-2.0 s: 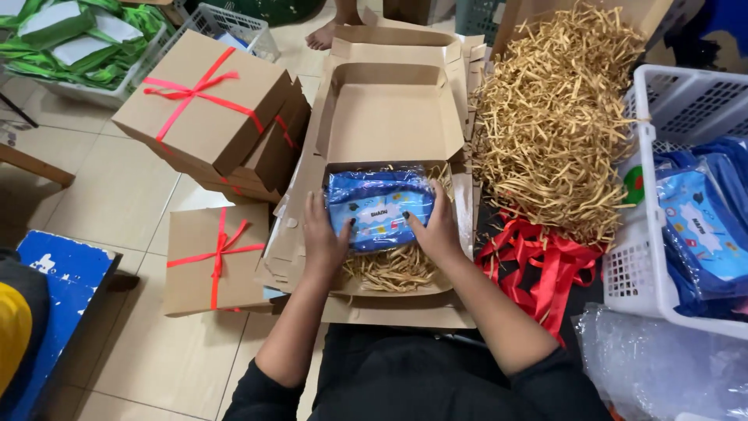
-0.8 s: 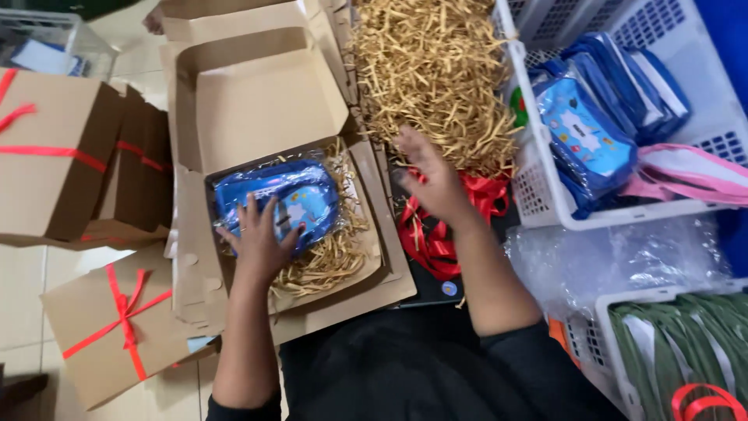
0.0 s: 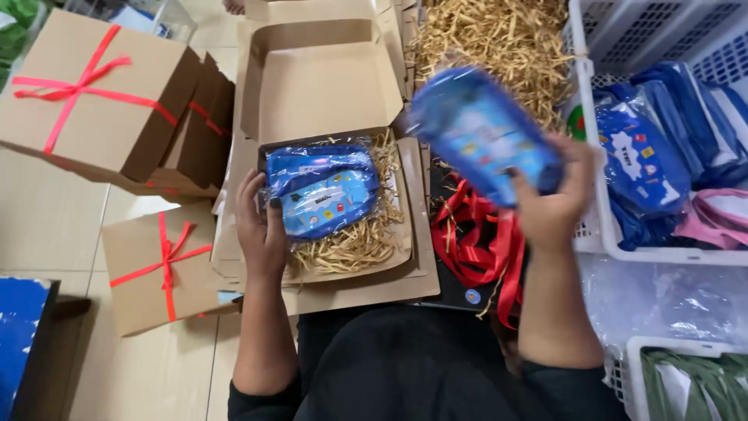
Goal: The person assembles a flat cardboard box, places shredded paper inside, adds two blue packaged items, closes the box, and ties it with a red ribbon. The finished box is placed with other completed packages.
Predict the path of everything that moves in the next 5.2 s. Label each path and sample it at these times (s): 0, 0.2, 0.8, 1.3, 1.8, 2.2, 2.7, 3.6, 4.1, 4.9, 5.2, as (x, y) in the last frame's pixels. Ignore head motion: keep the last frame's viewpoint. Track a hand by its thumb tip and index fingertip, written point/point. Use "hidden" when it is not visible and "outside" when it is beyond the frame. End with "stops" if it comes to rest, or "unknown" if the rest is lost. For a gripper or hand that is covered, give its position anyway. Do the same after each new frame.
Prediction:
brown cardboard box with hinged lid: (333, 193) (333, 193) (333, 193) (333, 193) (333, 193) (333, 193) (333, 193) (333, 193) (333, 193) (344, 175) (348, 179)
light blue wrapped pouch: (485, 138) (332, 231) (338, 237) (335, 238) (343, 237) (343, 237) (343, 237) (329, 240) (339, 244) stops
dark blue wrapped pouch: (637, 158) (637, 158) (637, 158) (637, 158) (649, 147) (642, 150) (429, 172) (381, 176) (384, 190) stops
left hand: (279, 204)/(268, 178) (274, 226)/(260, 195) (342, 250)/(331, 207) (337, 250)/(328, 206) (293, 232)/(280, 205) (323, 272)/(288, 210) (315, 288)/(320, 285) (378, 249)/(370, 194) (288, 165)/(276, 140) (246, 148)/(258, 124) (230, 147)/(258, 138)
right hand: (518, 175)/(544, 144) (363, 228)/(360, 194) (357, 246)/(345, 205) (354, 247)/(341, 205) (639, 186)/(709, 137) (635, 199)/(699, 164) (430, 220)/(455, 168) (370, 235)/(375, 164) (405, 136)/(416, 114) (420, 129)/(410, 103) (436, 96)/(406, 104)

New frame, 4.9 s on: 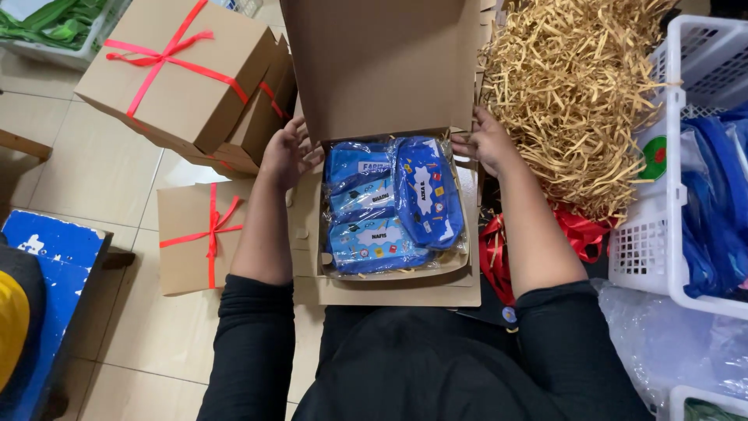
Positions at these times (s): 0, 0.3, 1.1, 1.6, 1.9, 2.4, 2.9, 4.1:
brown cardboard box with hinged lid: (388, 175) (392, 181) (390, 214) (378, 171) (379, 172) (379, 168) (376, 167) (386, 167)
left hand: (298, 138)/(312, 115) (282, 134)/(309, 128) (329, 217)/(310, 205) (322, 210)/(301, 188) (323, 212)/(303, 192) (317, 216)/(306, 201) (320, 222)/(308, 204) (339, 219)/(314, 203)
right hand: (473, 139)/(467, 110) (498, 108)/(463, 112) (457, 214)/(469, 181) (447, 189)/(455, 169) (460, 197)/(457, 178) (448, 230)/(463, 196) (447, 223)/(459, 207) (466, 227)/(462, 199)

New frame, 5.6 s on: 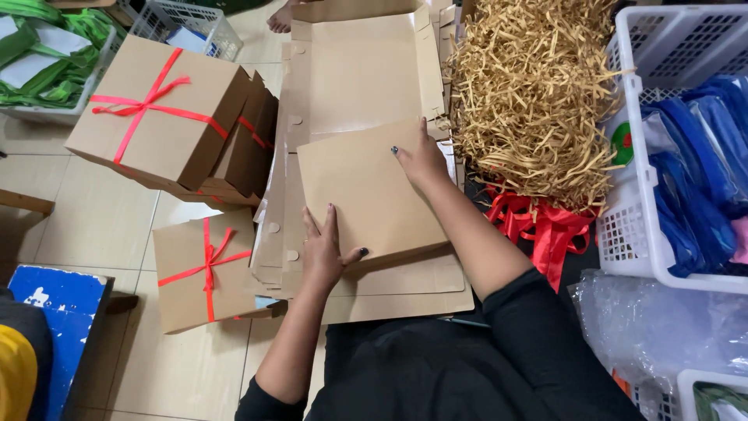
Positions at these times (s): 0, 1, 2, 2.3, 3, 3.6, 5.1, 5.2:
brown cardboard box with hinged lid: (372, 193) (380, 195) (392, 200) (386, 199) (386, 199) (386, 199) (386, 199) (385, 207)
red satin ribbon: hidden hidden (552, 340) (547, 333) (463, 282) (420, 232) (384, 194) (387, 194)
left hand: (364, 252)/(331, 205) (361, 270)/(353, 214) (437, 278)/(459, 225) (433, 266)/(452, 228) (484, 277)/(485, 269) (296, 194)/(311, 204) (362, 229)/(341, 204) (353, 223)/(335, 205)
right hand: (395, 152)/(421, 121) (421, 265)/(429, 200) (643, 303)/(684, 294) (592, 293)/(593, 283) (484, 289)/(481, 284) (577, 270)/(569, 271) (439, 214)/(456, 188) (444, 206)/(457, 189)

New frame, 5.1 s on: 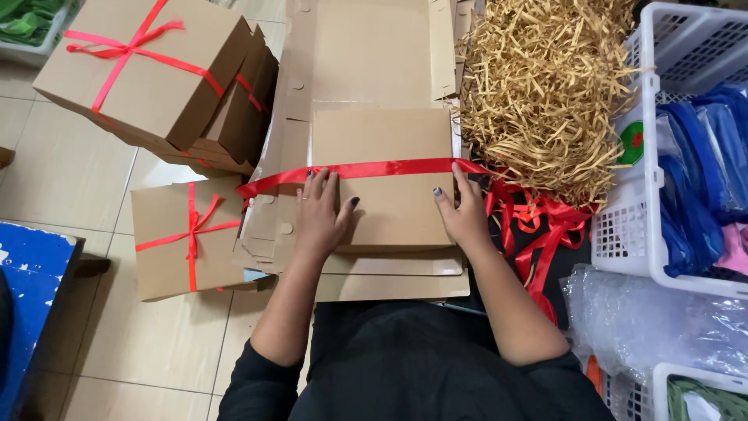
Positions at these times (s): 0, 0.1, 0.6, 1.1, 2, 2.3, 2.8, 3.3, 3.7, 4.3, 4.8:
brown cardboard box with hinged lid: (383, 179) (383, 180) (384, 182) (403, 170) (395, 226) stops
red satin ribbon: (380, 168) (383, 169) (383, 171) (467, 131) (334, 177) (341, 168) (332, 171) (327, 165) (316, 169) (312, 148) (427, 114)
left hand: (356, 202)/(336, 174) (348, 195)/(330, 175) (317, 177)/(314, 182) (322, 196)/(302, 140) (346, 221)/(353, 185) (345, 205)/(341, 164) (345, 209)/(333, 167) (332, 202)/(323, 162) (326, 181)/(303, 125) (302, 111)/(322, 78) (413, 148)/(426, 114)
right hand: (437, 193)/(456, 167) (441, 185)/(456, 169) (439, 181)/(450, 176) (473, 183)/(484, 144) (455, 205)/(449, 177) (468, 206)/(466, 175) (479, 261)/(490, 247) (525, 204)/(524, 192) (533, 164)/(530, 132) (493, 92)/(468, 59) (432, 96)/(393, 51)

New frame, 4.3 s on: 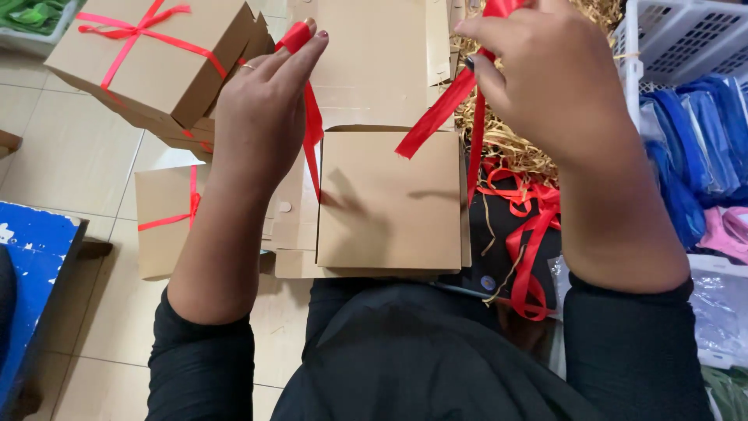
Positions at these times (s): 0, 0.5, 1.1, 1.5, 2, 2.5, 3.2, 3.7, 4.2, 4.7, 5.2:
brown cardboard box with hinged lid: (390, 200) (390, 200) (390, 200) (390, 200) (390, 200) (390, 200) (390, 200) (390, 210) (394, 196) (403, 158) (379, 183)
red satin ribbon: (311, 117) (423, 84) (425, 71) (422, 63) (399, 94) (408, 89) (407, 196) (395, 212) (408, 222) (391, 165) (388, 182)
left hand: (302, 73)/(321, 39) (408, 114)/(422, 80) (415, 99)/(438, 89) (408, 89)/(433, 66) (390, 80)/(403, 61) (394, 92)/(402, 71) (388, 292)/(403, 284) (337, 286)/(348, 288) (329, 278)/(340, 267) (309, 171)/(326, 165) (362, 162)/(358, 153)
right hand: (486, 57)/(462, 23) (426, 56)/(389, 9) (455, 67)/(424, 42) (485, 60)/(472, 36) (416, 130)/(420, 102) (403, 101)/(404, 98) (418, 74)/(416, 62) (396, 107)/(396, 127) (410, 91)/(409, 99) (452, 132)/(442, 134) (414, 170)/(408, 154)

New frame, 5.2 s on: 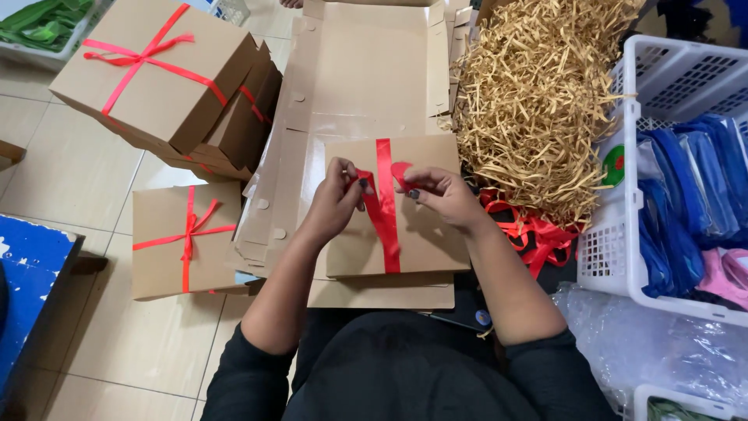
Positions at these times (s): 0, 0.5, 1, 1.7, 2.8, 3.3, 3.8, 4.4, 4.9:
red satin ribbon: (385, 205) (377, 198) (371, 223) (369, 190) (365, 204) (367, 204) (365, 204) (369, 204) (372, 200)
left hand: (359, 185)/(356, 176) (395, 211)/(399, 196) (381, 208)/(388, 203) (366, 180)/(368, 178) (341, 222)/(350, 214) (354, 216)/(353, 216) (356, 213)/(352, 211) (357, 206)/(356, 210) (345, 178)/(356, 185)
right hand: (410, 194)/(405, 178) (388, 187)/(374, 180) (351, 189)/(342, 175) (397, 186)/(384, 178) (379, 167)/(382, 163) (378, 178)/(378, 176) (354, 170)/(360, 186) (367, 149)/(376, 173) (365, 148)/(377, 180)

